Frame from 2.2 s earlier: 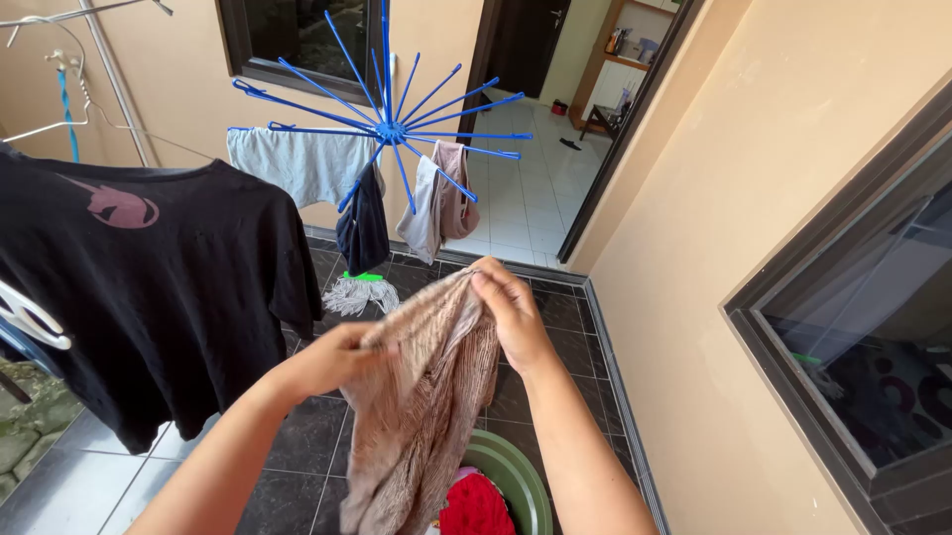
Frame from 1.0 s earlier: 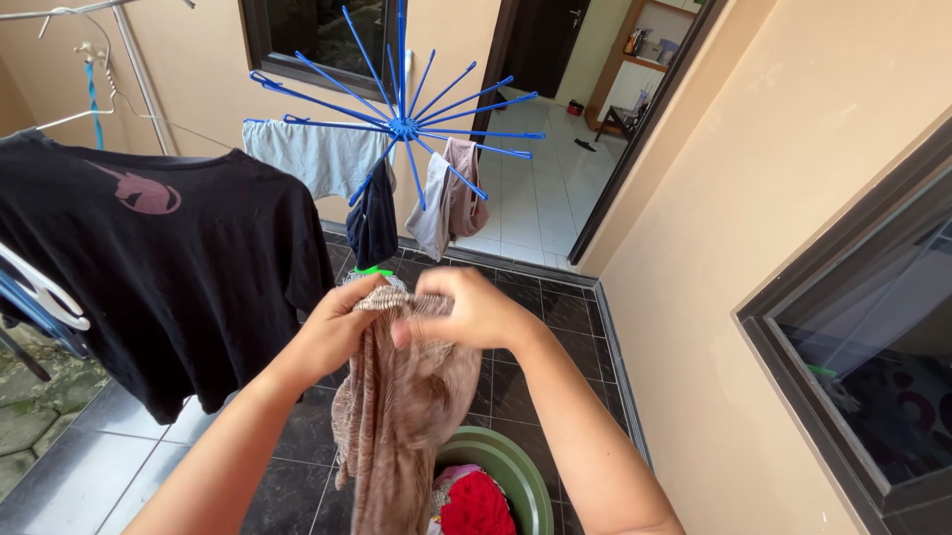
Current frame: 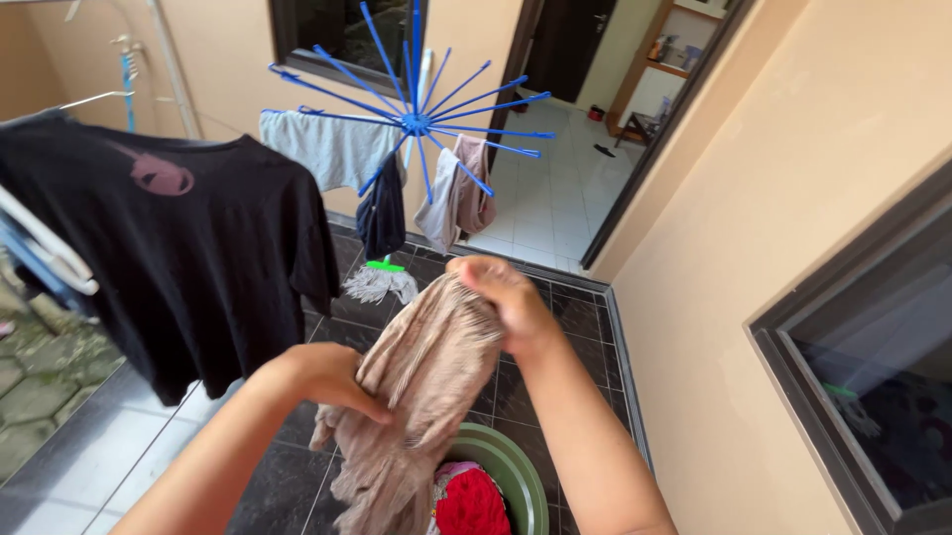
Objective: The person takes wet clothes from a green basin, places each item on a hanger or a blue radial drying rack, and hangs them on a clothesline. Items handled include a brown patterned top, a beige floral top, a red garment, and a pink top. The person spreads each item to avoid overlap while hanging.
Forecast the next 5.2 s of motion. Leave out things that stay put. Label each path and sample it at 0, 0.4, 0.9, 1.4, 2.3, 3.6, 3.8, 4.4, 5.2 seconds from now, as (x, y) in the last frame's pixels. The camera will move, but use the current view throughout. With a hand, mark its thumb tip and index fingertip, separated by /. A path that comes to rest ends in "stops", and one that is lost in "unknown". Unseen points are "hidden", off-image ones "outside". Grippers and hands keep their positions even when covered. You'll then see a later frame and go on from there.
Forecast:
brown patterned top: (414, 394) (377, 445) (244, 513) (52, 518) (26, 480) (261, 496) (270, 487) (287, 477) (263, 499)
white plastic hanger: (42, 241) (42, 241) (42, 241) outside outside (409, 156) (402, 168) (381, 213) (252, 273)
left hand: (385, 432)/(358, 397) (297, 378)/(264, 363) (86, 417)/(98, 405) outside/(44, 409) (7, 395)/(30, 395) (173, 372)/(240, 333) (183, 371)/(248, 327) (217, 375)/(274, 321) (239, 334)/(240, 357)
right hand: (463, 270)/(448, 269) (425, 319)/(472, 345) (266, 334)/(326, 355) outside/(58, 247) (1, 182)/(35, 192) (422, 315)/(416, 325) (418, 323)/(415, 334) (400, 341)/(397, 343) (387, 452)/(412, 408)

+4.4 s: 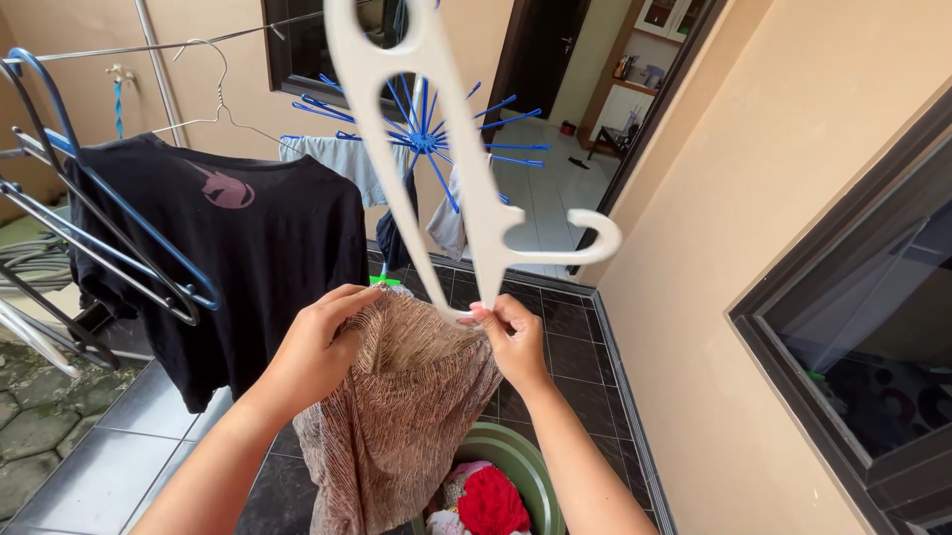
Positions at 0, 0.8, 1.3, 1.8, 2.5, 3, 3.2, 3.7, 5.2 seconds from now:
brown patterned top: (399, 416) (390, 428) (386, 442) (384, 443) (395, 440) (370, 431) (364, 429) (370, 440) (412, 451)
white plastic hanger: (469, 201) (397, 241) (362, 230) (353, 231) (365, 247) (337, 241) (324, 239) (313, 238) (449, 283)
left hand: (347, 333)/(385, 290) (369, 297)/(368, 316) (322, 276)/(325, 287) (304, 278)/(313, 292) (328, 295)/(330, 312) (308, 294)/(310, 313) (283, 284)/(286, 291) (273, 285)/(276, 297) (360, 365)/(365, 330)
right hand: (472, 309)/(467, 312) (474, 394)/(489, 359) (489, 376)/(502, 376) (478, 387)/(494, 375) (467, 351)/(482, 348) (492, 357)/(501, 350) (482, 382)/(493, 380) (477, 389)/(491, 392) (492, 331)/(504, 279)

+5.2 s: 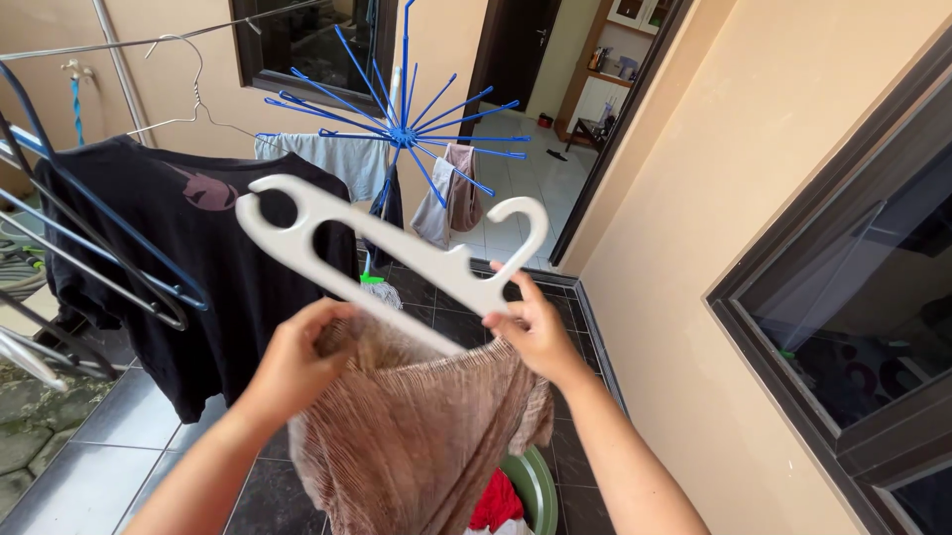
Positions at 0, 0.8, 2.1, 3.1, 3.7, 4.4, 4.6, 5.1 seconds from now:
brown patterned top: (409, 438) (404, 438) (432, 445) (439, 451) (438, 460) (446, 464) (452, 461) (423, 461)
white plastic hanger: (439, 275) (478, 339) (508, 337) (507, 357) (500, 356) (497, 357) (494, 348) (461, 343)
left hand: (355, 358)/(358, 323) (316, 346)/(352, 325) (328, 347)/(360, 332) (340, 354)/(380, 350) (328, 366)/(370, 370) (324, 369)/(378, 351) (316, 369)/(373, 352) (320, 341)/(371, 325)
right hand: (483, 320)/(493, 268) (508, 360)/(523, 371) (557, 342)/(552, 351) (566, 360)/(546, 355) (553, 366)/(540, 364) (557, 370)/(538, 367) (552, 360)/(538, 353) (520, 343)/(508, 346)

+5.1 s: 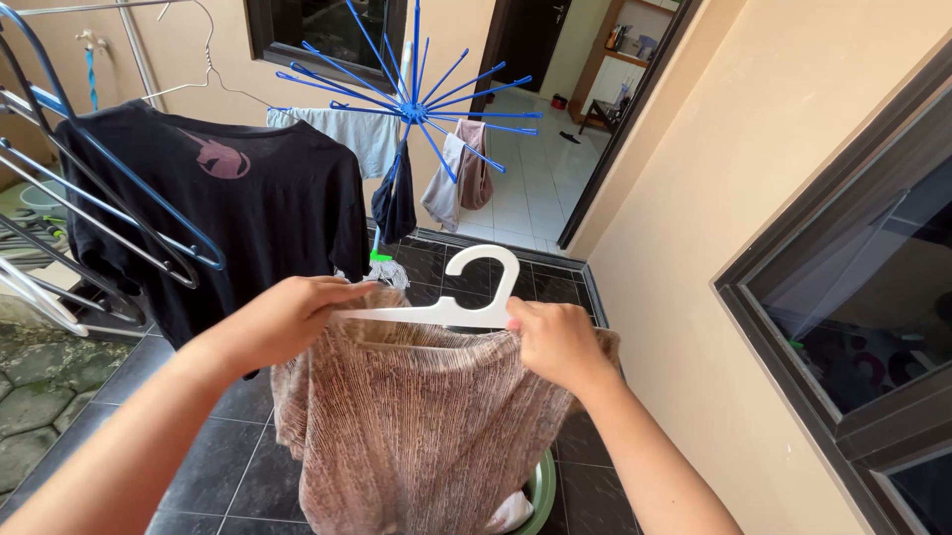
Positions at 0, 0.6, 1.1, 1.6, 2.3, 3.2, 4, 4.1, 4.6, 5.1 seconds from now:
brown patterned top: (424, 428) (386, 413) (373, 407) (362, 418) (416, 408) (433, 407) (414, 397) (417, 392) (405, 370) (339, 303)
white plastic hanger: (464, 315) (429, 301) (391, 285) (416, 293) (478, 287) (490, 289) (473, 270) (470, 264) (408, 235) (283, 148)
left hand: (325, 308)/(375, 294) (337, 307)/(330, 303) (289, 289)/(270, 301) (313, 297)/(293, 308) (291, 323)/(302, 313) (341, 326)/(336, 304) (312, 318)/(309, 305) (316, 315)/(312, 310) (265, 289)/(244, 272) (209, 289)/(169, 233)
right hand: (522, 318)/(511, 320) (528, 314)/(524, 302) (580, 305)/(560, 293) (498, 313)/(513, 268) (551, 289)/(570, 291) (565, 294)/(584, 297) (555, 282)/(578, 290) (551, 278)/(577, 286) (476, 245)/(510, 250) (332, 161)/(363, 164)

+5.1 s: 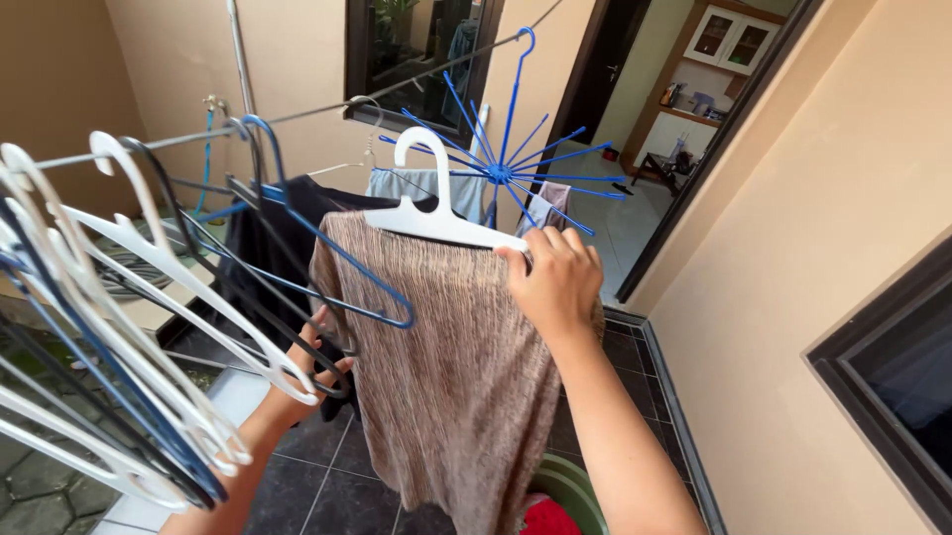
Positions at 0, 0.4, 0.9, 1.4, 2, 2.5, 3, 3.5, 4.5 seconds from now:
brown patterned top: (446, 364) (367, 312) (326, 315) (321, 329) (335, 333) (331, 328) (363, 518) stops
white plastic hanger: (431, 223) (366, 176) (308, 167) (308, 196) (314, 200) (309, 199) (316, 228) (316, 228) hidden
left hand: (359, 355)/(325, 299) (314, 329)/(290, 285) (310, 328)/(285, 287) (311, 326)/(287, 288) (324, 327)/(301, 285) (359, 358)/(349, 347) (425, 354)/(430, 349) (548, 404)/(557, 386) (579, 423)/(588, 414)
right hand: (498, 246)/(527, 249) (415, 200)/(440, 200) (357, 181)/(385, 192) (354, 213)/(385, 220) (374, 236)/(397, 226) (388, 253)/(413, 238) (440, 283)/(460, 254) (583, 384)/(597, 355) (607, 444)/(615, 427)

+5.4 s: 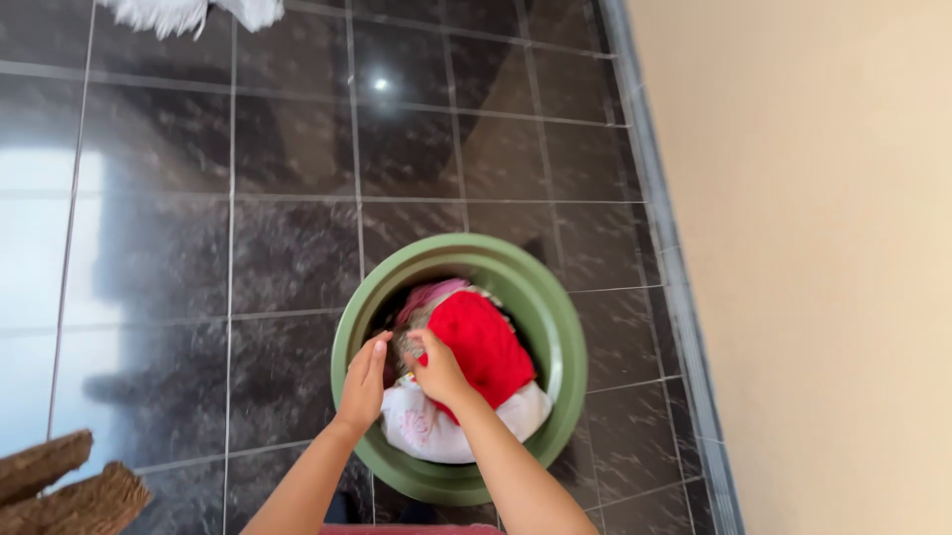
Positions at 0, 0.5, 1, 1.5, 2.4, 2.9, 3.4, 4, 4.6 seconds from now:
beige floral top: (411, 342) (414, 349) (441, 360) (524, 475) hidden hidden hidden hidden hidden
left hand: (378, 340)/(394, 334) (393, 360)/(393, 350) (454, 419)/(462, 365) (557, 527)/(533, 403) unknown
right hand: (406, 359)/(409, 337) (420, 365)/(424, 357) (485, 379)/(481, 369) (808, 523)/(745, 459) unknown

